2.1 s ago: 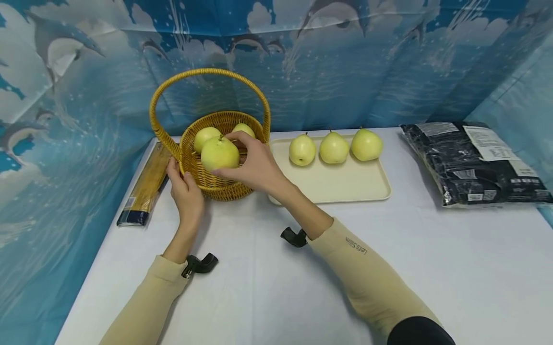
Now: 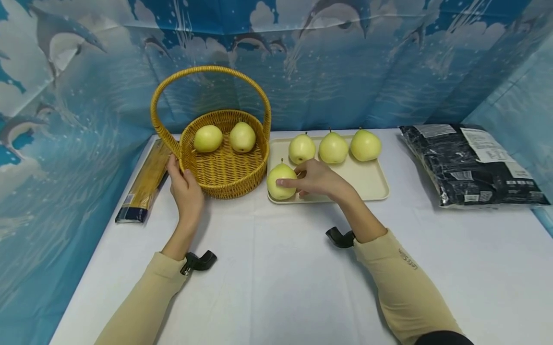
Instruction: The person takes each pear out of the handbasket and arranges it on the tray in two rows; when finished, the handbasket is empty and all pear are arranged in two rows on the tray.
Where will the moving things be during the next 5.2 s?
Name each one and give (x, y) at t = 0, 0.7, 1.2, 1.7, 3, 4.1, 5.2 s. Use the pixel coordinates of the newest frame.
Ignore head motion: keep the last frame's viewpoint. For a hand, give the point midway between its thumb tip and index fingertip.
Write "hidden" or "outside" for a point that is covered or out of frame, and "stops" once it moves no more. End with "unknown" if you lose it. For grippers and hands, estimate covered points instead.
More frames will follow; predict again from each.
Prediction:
yellow-green pear: (242, 137) (242, 137) (242, 137) (242, 137) (240, 134) (235, 141) (290, 158)
right hand: (294, 179) (300, 168) (295, 151) (263, 142) (243, 129) (242, 136) (299, 153)

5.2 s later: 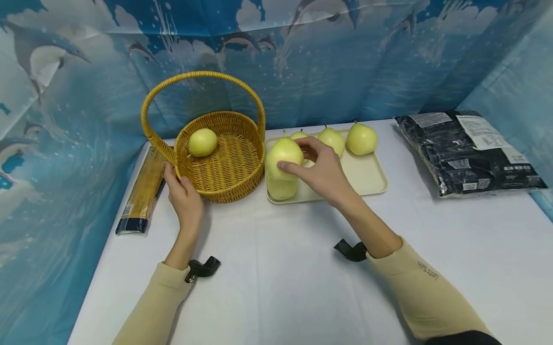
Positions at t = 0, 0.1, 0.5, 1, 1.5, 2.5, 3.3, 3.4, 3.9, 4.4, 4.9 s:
yellow-green pear: (284, 159) (293, 161) (315, 164) (326, 174) (325, 179) stops
right hand: (293, 153) (303, 155) (324, 158) (334, 166) (336, 172) (333, 169) (334, 169) (336, 164) (316, 144) (271, 142) (243, 140)

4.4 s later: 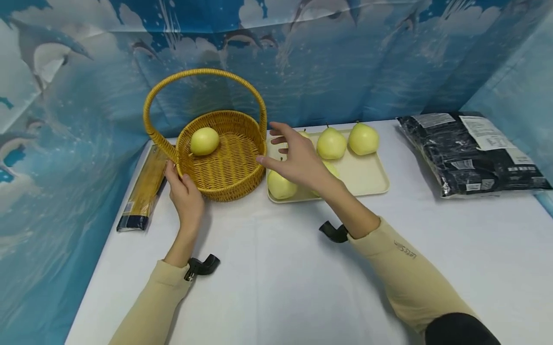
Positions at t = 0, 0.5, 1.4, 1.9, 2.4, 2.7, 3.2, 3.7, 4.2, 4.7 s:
yellow-green pear: (204, 141) (204, 141) (204, 141) (203, 142) (203, 142) (200, 149) (201, 153) (210, 158) (214, 151) (222, 148)
right hand: (272, 141) (244, 138) (224, 132) (212, 132) (204, 135) (210, 144) (208, 151) (215, 156) (220, 148) (228, 145)

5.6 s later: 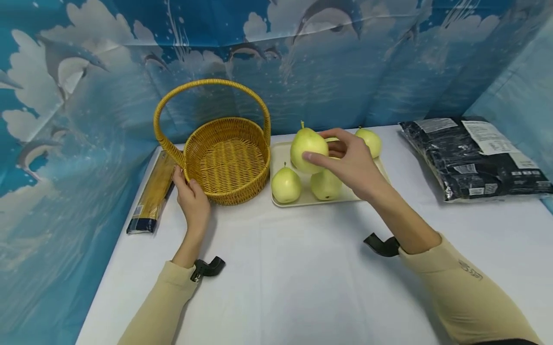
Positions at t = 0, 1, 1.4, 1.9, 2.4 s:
yellow-green pear: (308, 150) (367, 174) (365, 179) stops
right hand: (318, 145) (378, 166) (374, 172) stops

